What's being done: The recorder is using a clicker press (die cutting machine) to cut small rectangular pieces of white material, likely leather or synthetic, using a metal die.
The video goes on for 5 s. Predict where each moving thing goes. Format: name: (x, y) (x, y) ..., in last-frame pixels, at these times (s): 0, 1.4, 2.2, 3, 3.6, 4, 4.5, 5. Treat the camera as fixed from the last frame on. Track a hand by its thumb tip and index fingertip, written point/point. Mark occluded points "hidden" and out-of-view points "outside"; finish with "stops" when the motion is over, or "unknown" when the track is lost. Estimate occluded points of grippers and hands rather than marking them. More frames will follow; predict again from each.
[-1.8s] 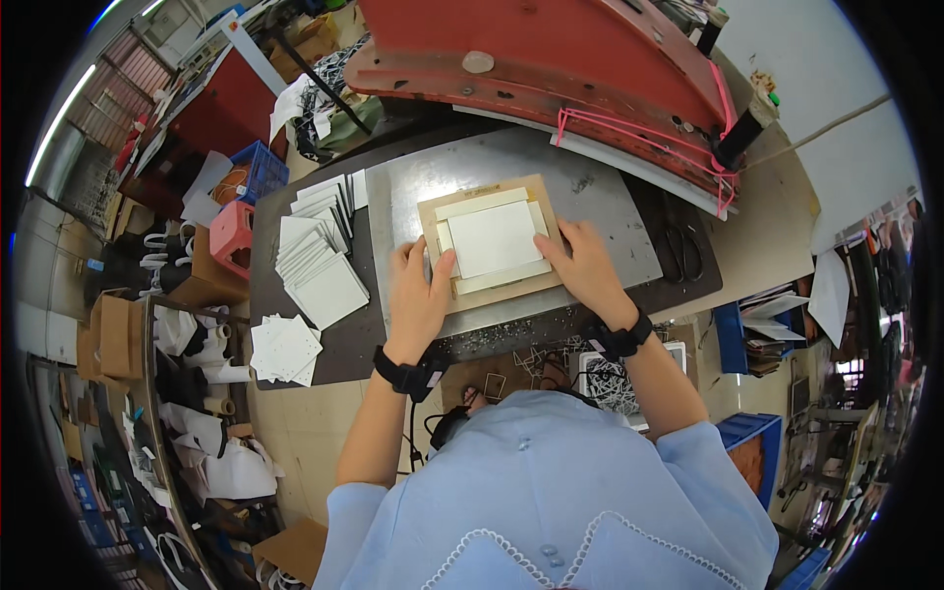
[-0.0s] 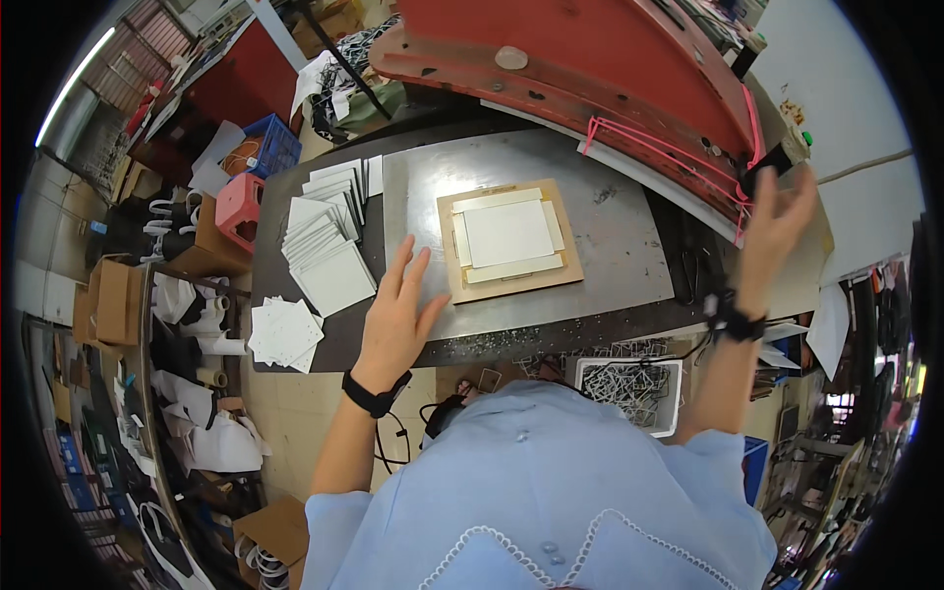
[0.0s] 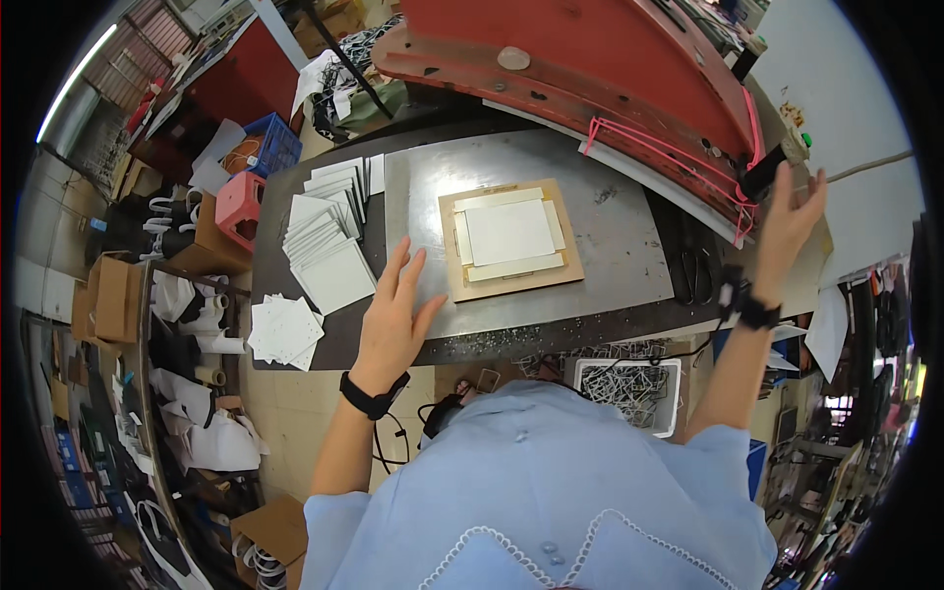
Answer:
red press swing arm: (584, 62) (530, 155) (511, 163) (599, 120) (590, 65) stops
white rectangular leather piece: (510, 232) (510, 232) (510, 232) (510, 232) (510, 232) (505, 229) (489, 295) (515, 403)
left hand: (439, 299)/(422, 253) (289, 338)/(389, 280) (277, 343)/(357, 307) (525, 329)/(531, 278) (484, 292)/(480, 255) (488, 292)/(483, 255) (473, 309)/(459, 263) (483, 393)/(489, 378)
right hand: (773, 164)/(802, 160) (800, 192)/(772, 155) (759, 211)/(734, 206) (796, 238)/(732, 199) (657, 222)/(673, 199) (541, 229)/(557, 225) (544, 293)/(542, 280) (511, 350)/(504, 291)

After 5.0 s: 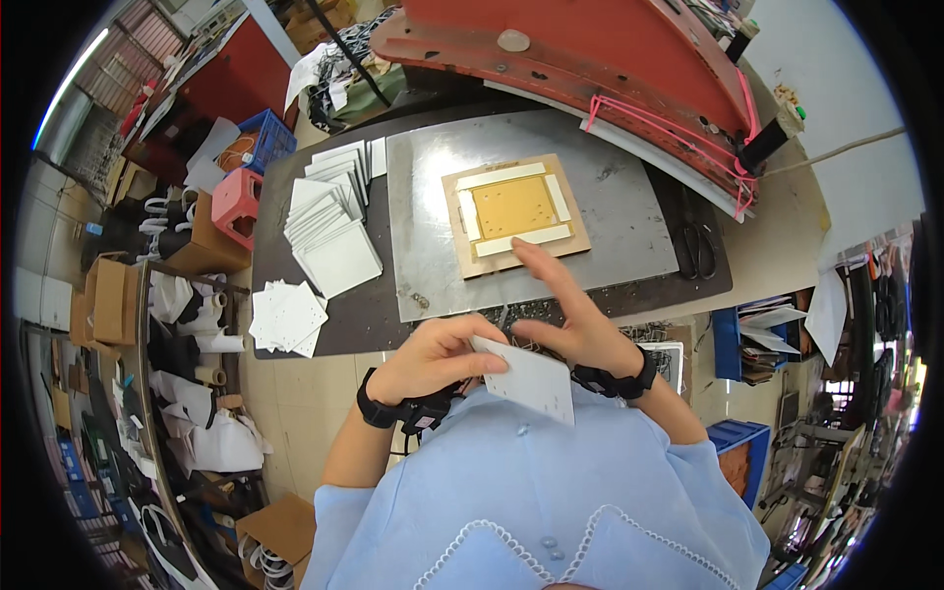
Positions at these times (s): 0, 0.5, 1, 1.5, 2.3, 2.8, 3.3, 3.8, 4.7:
red press swing arm: (583, 52) (583, 52) (583, 52) (583, 52) (583, 52) (583, 52) (583, 52) (583, 52) (597, 73)
white rectangular leather piece: (527, 381) (422, 345) (286, 319) stops
white leather piece with black back: (344, 260) (344, 260) (344, 260) (336, 258) (519, 204) stops
left hand: (495, 369)/(500, 354) (384, 349)/(389, 338) (329, 297)/(299, 265) (322, 269)/(310, 265) (473, 243)/(469, 216) (484, 240)/(479, 211) (483, 238)/(476, 211) (451, 227)/(435, 191) (537, 329)/(544, 298)
right hand: (521, 324)/(512, 264) (532, 323)/(522, 318) (648, 350)/(651, 327) (598, 337)/(594, 312) (559, 211)/(556, 193) (553, 215)/(552, 195) (549, 215)/(544, 205) (691, 150)/(705, 133) (742, 226)/(763, 182)

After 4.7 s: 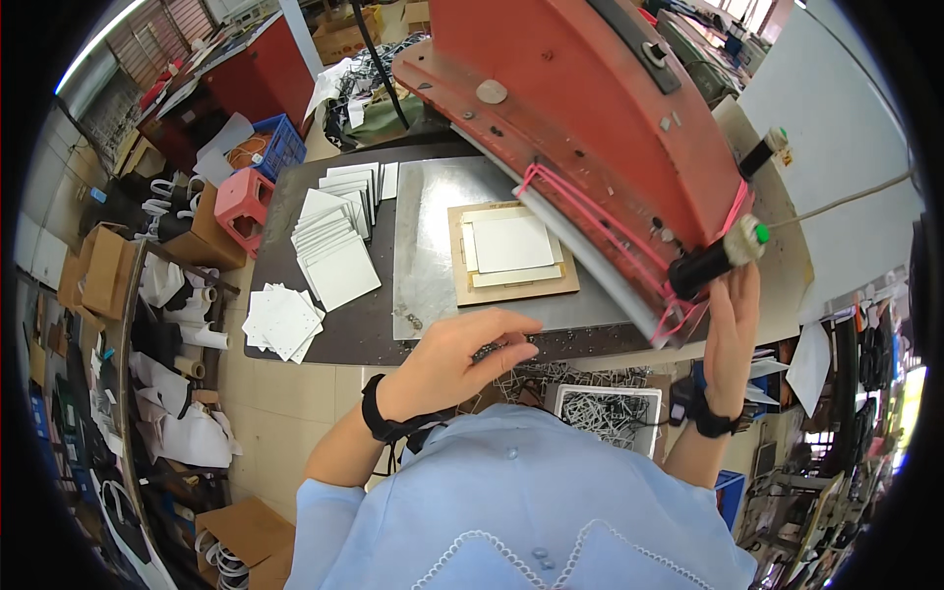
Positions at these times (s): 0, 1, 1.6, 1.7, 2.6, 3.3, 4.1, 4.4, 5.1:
red press swing arm: (605, 125) (524, 163) (560, 148) (569, 147) (613, 102) (591, 94) stops
white leather piece with black back: (512, 243) (512, 243) (512, 243) (512, 243) (512, 243) (502, 234) (489, 397) (429, 321) (444, 294)
left hand: (525, 354)/(535, 327) (313, 282)/(358, 260) (443, 358)/(437, 268) (488, 383)/(462, 264) (483, 302)/(483, 261) (484, 294)/(476, 250) (467, 390)/(481, 368) (412, 330)/(420, 307) (426, 302)/(433, 289)
right hand: (722, 275)/(747, 236) (748, 222)/(722, 212) (767, 207)/(746, 187) (774, 202)/(752, 184) (726, 231)/(768, 213) (532, 254)/(537, 251) (544, 317)/(538, 311) (552, 347)/(545, 342) (485, 344)/(487, 325)

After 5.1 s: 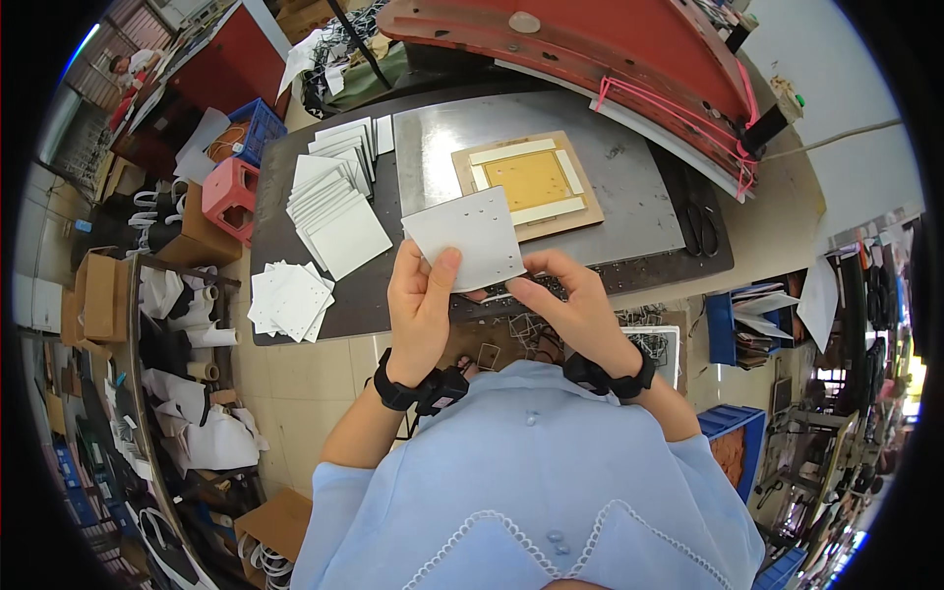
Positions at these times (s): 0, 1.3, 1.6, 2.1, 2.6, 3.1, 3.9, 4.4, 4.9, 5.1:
white leather piece with black back: (466, 240) (519, 304) (463, 277) (433, 248) (414, 268) (455, 262) (413, 364) (418, 376) (422, 353) (413, 288)
black scissors: (698, 223) (698, 223) (698, 223) (698, 215) (721, 242) (574, 288) (446, 365) (449, 309) (528, 258) (570, 255)
left hand: (449, 252)/(453, 237) (502, 282)/(511, 263) (447, 253)/(454, 235) (422, 234)/(423, 219) (398, 248)/(401, 239) (432, 219)/(442, 218) (400, 320)/(411, 329) (403, 346)/(419, 330) (409, 328)/(414, 299) (414, 294)/(396, 268)
right hand: (517, 290)/(515, 270) (586, 272)/(579, 252) (678, 220)/(685, 203) (698, 235)/(707, 216) (717, 268)/(731, 258) (561, 307)/(565, 291) (441, 350)/(444, 323) (455, 303)/(462, 281) (508, 269)/(509, 262) (535, 280)/(538, 268)

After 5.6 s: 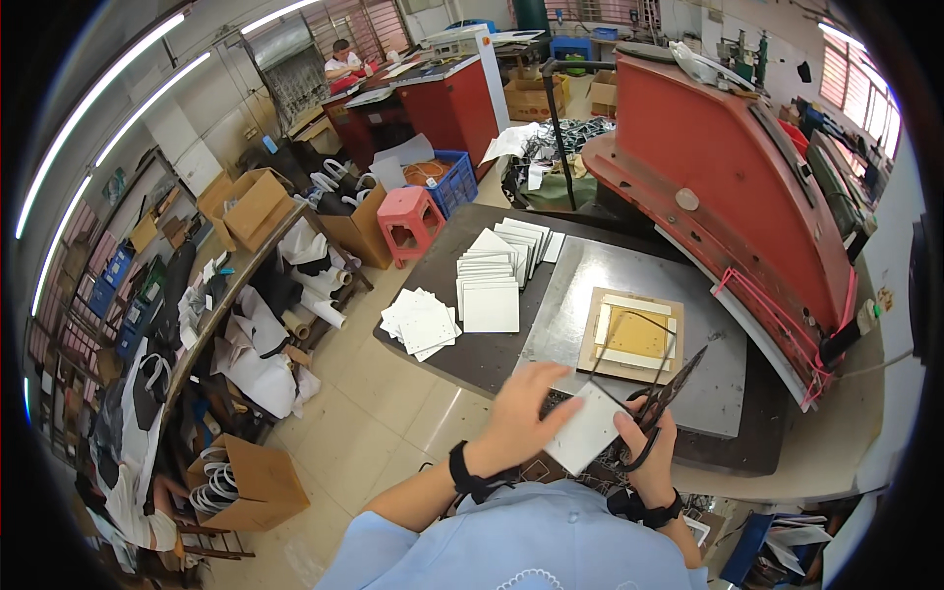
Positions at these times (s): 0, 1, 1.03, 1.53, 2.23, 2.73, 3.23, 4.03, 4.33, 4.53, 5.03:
white leather piece with black back: (584, 428) (556, 444) (556, 444) (545, 428) (541, 385) (589, 395) (543, 414) (539, 410) (535, 420) (529, 424) (540, 424)
black scissors: (658, 404) (658, 366) (659, 367) (667, 398) (639, 412) (639, 398) (637, 390) (597, 444) (604, 452) stops
left hand: (578, 406)/(569, 374) (562, 409)/(571, 410) (562, 409)/(571, 410) (551, 389)/(564, 396) (533, 362)/(537, 350) (580, 421)/(594, 401) (554, 408)/(554, 391) (552, 392)/(541, 381) (553, 406)/(549, 387) (547, 415)/(547, 387) (556, 411)/(555, 390)
right hand: (620, 415)/(630, 407) (608, 383)/(621, 374) (610, 382)/(623, 373) (629, 394)/(646, 388) (603, 425)/(615, 417) (601, 407)/(608, 406) (603, 416)/(604, 415) (574, 465)/(600, 443) (581, 472)/(585, 457) (597, 472)/(581, 473) (590, 466)/(577, 473)

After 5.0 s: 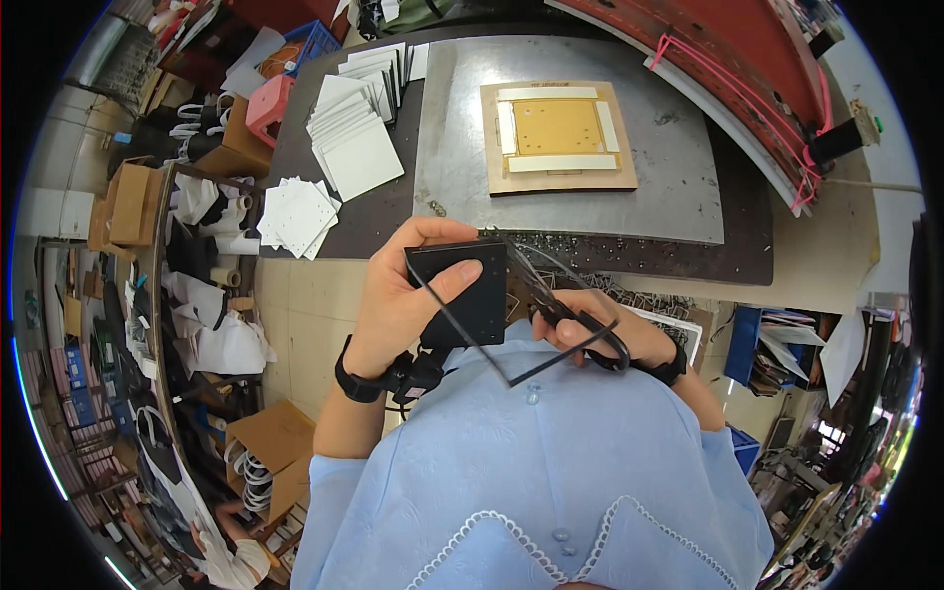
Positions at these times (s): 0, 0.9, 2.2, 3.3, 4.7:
white leather piece with black back: (460, 295) (466, 298) (466, 292) (463, 304) (444, 323)
black scissors: (558, 308) (533, 302) (531, 303) (580, 278) (581, 305)
left hand: (474, 271)/(465, 240) (465, 272)/(456, 239) (464, 266)/(461, 236) (468, 278)/(462, 234) (472, 308)/(466, 231)
right hand: (549, 330)/(538, 336) (543, 327)/(529, 359) (536, 331)/(523, 339) (592, 293)/(554, 319) (566, 350)/(590, 296)

